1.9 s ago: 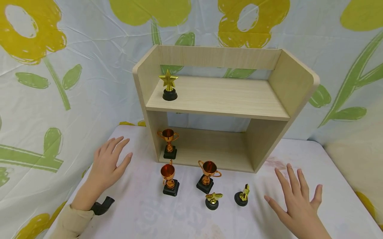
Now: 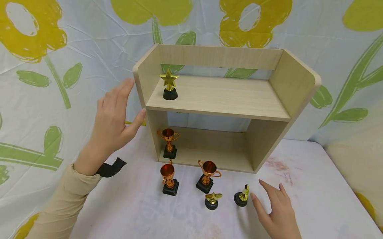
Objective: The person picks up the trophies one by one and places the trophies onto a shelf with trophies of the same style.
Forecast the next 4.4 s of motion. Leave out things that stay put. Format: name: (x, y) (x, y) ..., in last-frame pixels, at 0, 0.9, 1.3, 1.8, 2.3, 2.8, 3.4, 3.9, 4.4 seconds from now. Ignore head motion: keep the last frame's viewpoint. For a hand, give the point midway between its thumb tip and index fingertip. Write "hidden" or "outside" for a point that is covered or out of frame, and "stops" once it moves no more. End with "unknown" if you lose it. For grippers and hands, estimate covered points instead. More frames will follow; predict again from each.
left hand: (144, 97) (155, 58) (157, 59) (155, 61) stops
right hand: (262, 188) (256, 190) (254, 191) (253, 191) (253, 191) (251, 191) stops

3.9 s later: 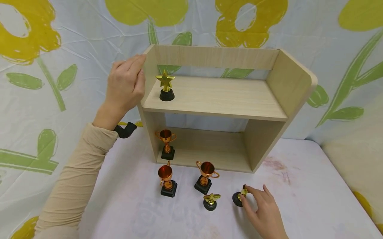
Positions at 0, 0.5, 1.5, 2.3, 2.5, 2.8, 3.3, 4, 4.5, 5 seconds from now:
right hand: (249, 193) (248, 193) (248, 192) (246, 189) (248, 190) (247, 191) (248, 192) (252, 193) (253, 190) (253, 183)

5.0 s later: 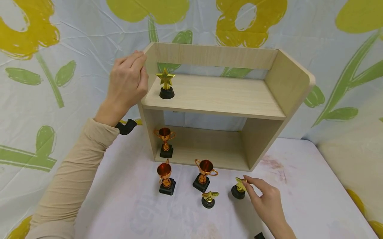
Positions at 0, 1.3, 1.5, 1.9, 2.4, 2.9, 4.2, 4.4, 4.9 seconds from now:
gold star trophy with black base: (239, 188) (241, 177) (240, 174) (239, 171) (239, 167) (241, 160) (247, 144) (247, 143) (247, 139)
right hand: (250, 181) (252, 169) (252, 166) (251, 163) (251, 158) (253, 151) (263, 132) (263, 130) (263, 126)

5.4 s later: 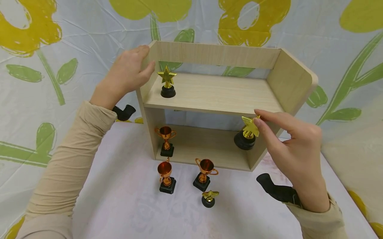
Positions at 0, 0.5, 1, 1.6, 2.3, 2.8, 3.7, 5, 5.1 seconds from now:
gold star trophy with black base: (248, 133) (248, 122) (245, 110) (239, 97) (232, 86) (223, 85) (215, 89) stops
right hand: (262, 118) (262, 106) (258, 91) (251, 78) (243, 67) (231, 68) (223, 73) stops

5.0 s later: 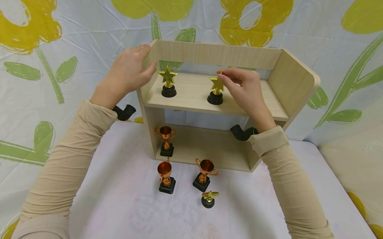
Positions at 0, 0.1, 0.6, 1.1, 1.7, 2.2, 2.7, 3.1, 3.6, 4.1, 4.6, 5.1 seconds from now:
right hand: (224, 74) (224, 74) (229, 70) (241, 74) (243, 88) (245, 108) (246, 124) (243, 137) (240, 150) (240, 160) (240, 165) (233, 169)

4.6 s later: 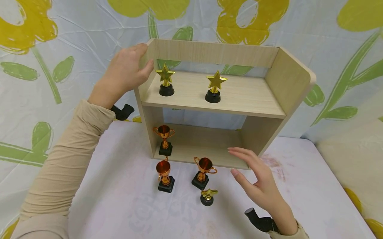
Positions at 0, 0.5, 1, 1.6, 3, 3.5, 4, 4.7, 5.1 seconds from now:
right hand: (237, 162) (231, 166) (224, 172) (217, 178) (211, 191) (213, 192) stops

